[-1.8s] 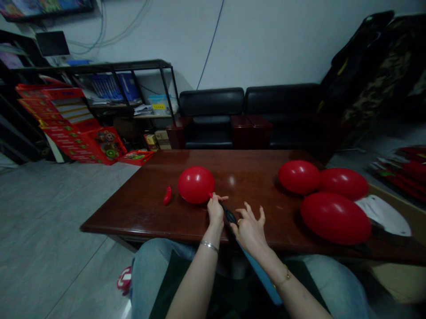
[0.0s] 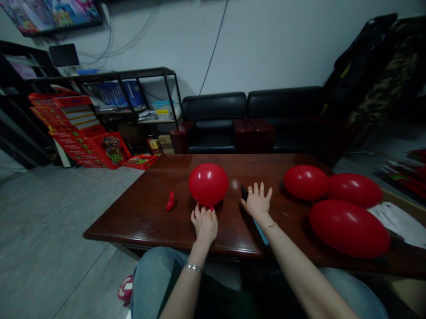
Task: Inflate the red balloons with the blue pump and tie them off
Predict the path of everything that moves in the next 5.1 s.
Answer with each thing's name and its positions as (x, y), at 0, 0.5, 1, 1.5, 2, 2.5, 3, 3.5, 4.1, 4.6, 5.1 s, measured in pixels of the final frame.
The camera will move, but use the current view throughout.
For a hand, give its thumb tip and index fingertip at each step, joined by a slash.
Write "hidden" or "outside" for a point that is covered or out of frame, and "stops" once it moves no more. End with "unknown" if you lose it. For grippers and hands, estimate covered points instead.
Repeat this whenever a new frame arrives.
inflated red balloon: (208, 184) (228, 181) (246, 188) (255, 189) (264, 191) (269, 195) (268, 201) (268, 202) (264, 204) (267, 201) (268, 203)
blue hand pump: (258, 223) (258, 223) (258, 223) (258, 223) (258, 223) (258, 223) (258, 223) (238, 238) (235, 235) (229, 234) (217, 236)
left hand: (212, 210)/(215, 215) (214, 206)/(218, 202) (227, 213)/(227, 216) (230, 209)/(227, 216) (239, 201)/(239, 207) (243, 208)/(239, 208) (246, 207)/(251, 205) (240, 216)/(245, 212) (241, 217)/(241, 221) (222, 210)/(223, 206) (222, 219)/(210, 204)
right hand: (243, 198)/(250, 187) (227, 211)/(215, 194) (231, 210)/(227, 207) (239, 209)/(236, 208) (246, 204)/(241, 202) (248, 207)/(246, 207) (251, 210)/(244, 203) (249, 214)/(244, 211) (249, 221)/(242, 216) (252, 218)/(247, 218) (253, 216)/(247, 216)

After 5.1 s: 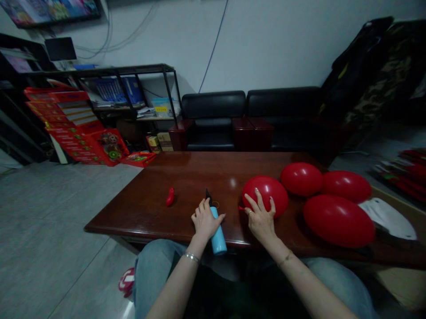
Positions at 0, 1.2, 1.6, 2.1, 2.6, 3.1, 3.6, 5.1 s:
inflated red balloon: (265, 198) (265, 198) (265, 198) (265, 198) (265, 198) (265, 198) (262, 199) (254, 200)
blue hand pump: (216, 228) (193, 209) stops
yellow rubber band: hidden hidden hidden hidden (217, 205) (230, 211) hidden hidden
left hand: (221, 213)/(209, 199) (208, 201)/(209, 203) (206, 200)/(208, 203) (212, 202)/(214, 202) (222, 203)/(222, 201) (231, 207)/(230, 199) (239, 212)/(245, 209) (236, 214)/(240, 209)
right hand: (250, 210)/(245, 210) (250, 210)/(245, 211) (249, 210)/(245, 210) (250, 210)/(245, 210) (250, 210)/(245, 210) (250, 211)/(245, 211) (247, 212)/(239, 209) (244, 215)/(236, 212)

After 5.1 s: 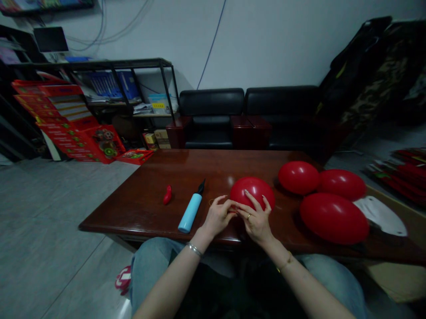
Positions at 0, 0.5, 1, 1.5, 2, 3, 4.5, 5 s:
inflated red balloon: (252, 198) (248, 199) (253, 202) (253, 209) (245, 213) (246, 216) (242, 219) (244, 214)
yellow rubber band: hidden (237, 211) (247, 209) (246, 209) (252, 211) (238, 213) hidden (246, 209)
left hand: (234, 212)/(238, 207) (236, 213)/(235, 207) (243, 209)/(241, 209) (246, 212)/(244, 209) (243, 213)/(240, 211) (232, 205)/(231, 211) (239, 212)/(243, 215) (236, 210)/(239, 213)
right hand: (242, 212)/(234, 210) (244, 211)/(240, 215) (267, 206)/(255, 208) (248, 203)/(254, 184) (241, 222)/(247, 191) (243, 215)/(240, 217) (248, 209)/(235, 204) (255, 210)/(255, 215)

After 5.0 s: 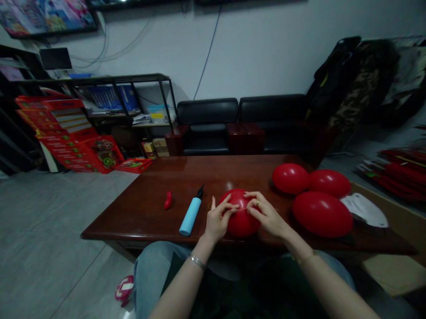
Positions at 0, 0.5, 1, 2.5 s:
inflated red balloon: (240, 213) (242, 220) (244, 220) (239, 218)
left hand: (233, 209)/(236, 212) (235, 207)/(239, 204) (238, 208)/(240, 204) (235, 216)/(235, 218)
right hand: (249, 208)/(249, 213) (249, 195)/(248, 184) (236, 208)/(232, 201) (231, 214)/(233, 219)

